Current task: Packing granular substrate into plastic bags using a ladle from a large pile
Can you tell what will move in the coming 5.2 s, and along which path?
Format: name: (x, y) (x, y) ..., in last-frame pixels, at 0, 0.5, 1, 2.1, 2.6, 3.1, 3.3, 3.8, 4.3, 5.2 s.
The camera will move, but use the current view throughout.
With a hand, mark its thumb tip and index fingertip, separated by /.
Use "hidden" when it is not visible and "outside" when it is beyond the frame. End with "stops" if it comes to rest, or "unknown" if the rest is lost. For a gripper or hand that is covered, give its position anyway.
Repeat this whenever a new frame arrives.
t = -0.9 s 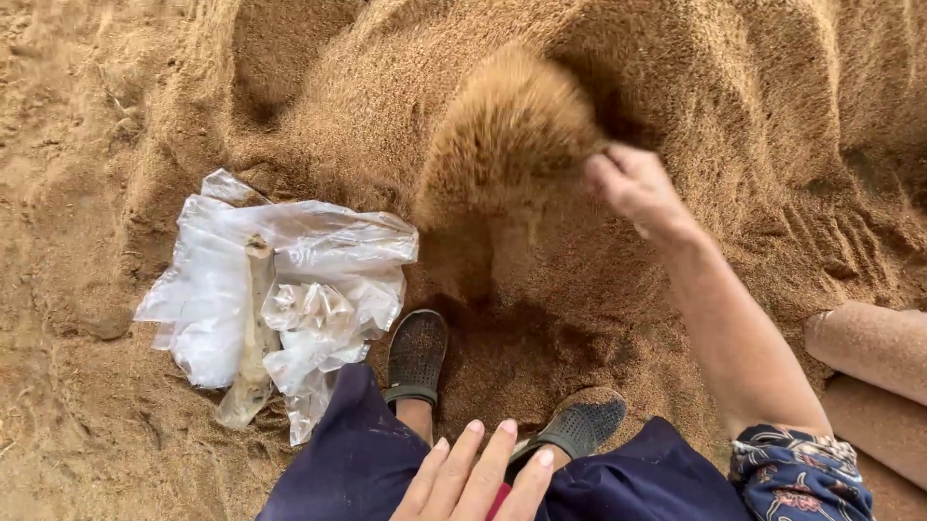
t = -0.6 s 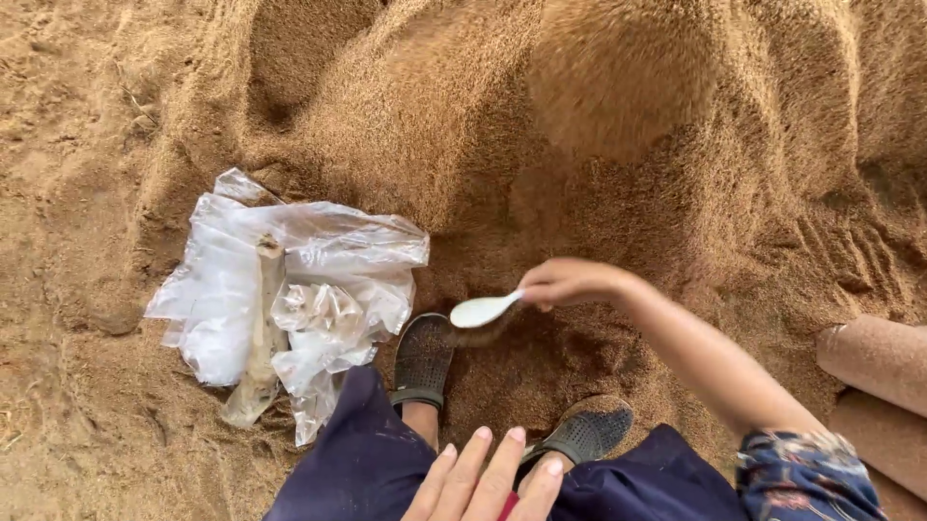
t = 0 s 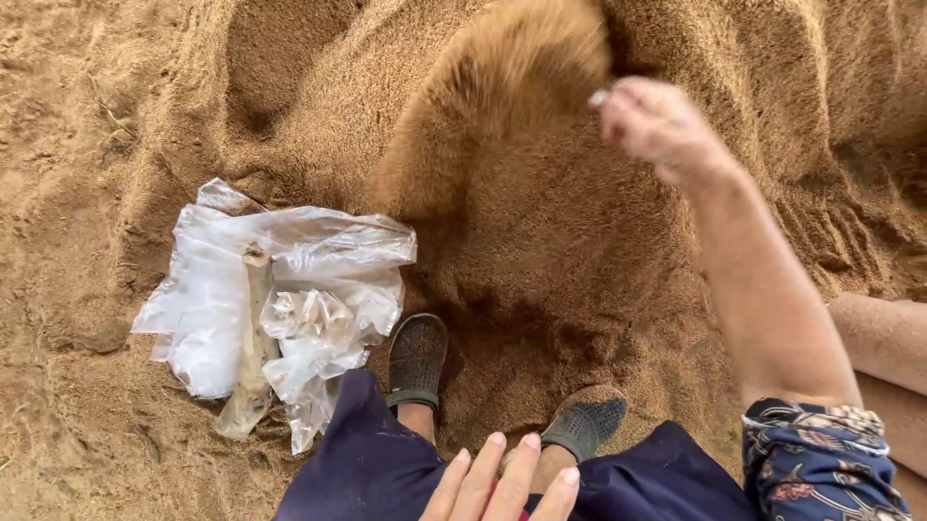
white plastic ladle: (597, 98) (628, 309) (704, 280) (544, 311) outside (804, 107) (780, 163) (824, 228) (836, 251) (899, 147)
clear plastic bag: (336, 242) (336, 242) (336, 242) (336, 242) (336, 242) (336, 242) (336, 242) (329, 212) (353, 184) (599, 205)
left hand: (568, 476)/(563, 459) (550, 477)/(560, 450) (554, 475)/(565, 440) (562, 470)/(571, 436) (558, 516)/(558, 445) outside outside (365, 221)/(366, 211) (387, 184)/(381, 182) (501, 203)/(510, 174)
right hand: (612, 109)/(606, 127) (670, 294)/(676, 303) (749, 268)/(740, 267) (581, 297)/(581, 304) outside (859, 182)/(857, 174) (858, 234)/(828, 216) (882, 283)/(851, 264) (896, 322)/(865, 289) (827, 260)/(829, 210)

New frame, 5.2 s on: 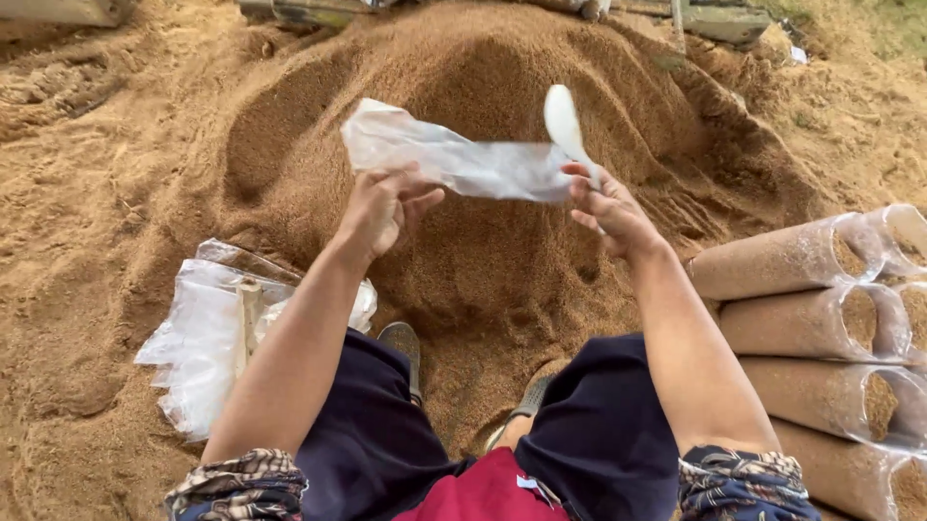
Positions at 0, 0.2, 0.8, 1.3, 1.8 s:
white plastic ladle: (568, 133) (601, 131) (655, 77) (653, 92) (637, 106)
clear plastic bag: (456, 159) (481, 178) (475, 137) (528, 162) (524, 172)
left hand: (416, 167)/(420, 167) (431, 170)/(430, 169) (397, 155)/(394, 156) (398, 145)/(387, 156) (395, 126)/(393, 126)
right hand: (575, 185)/(569, 170) (599, 177)/(589, 167) (640, 132)/(642, 99) (640, 142)/(624, 135) (643, 144)/(630, 144)

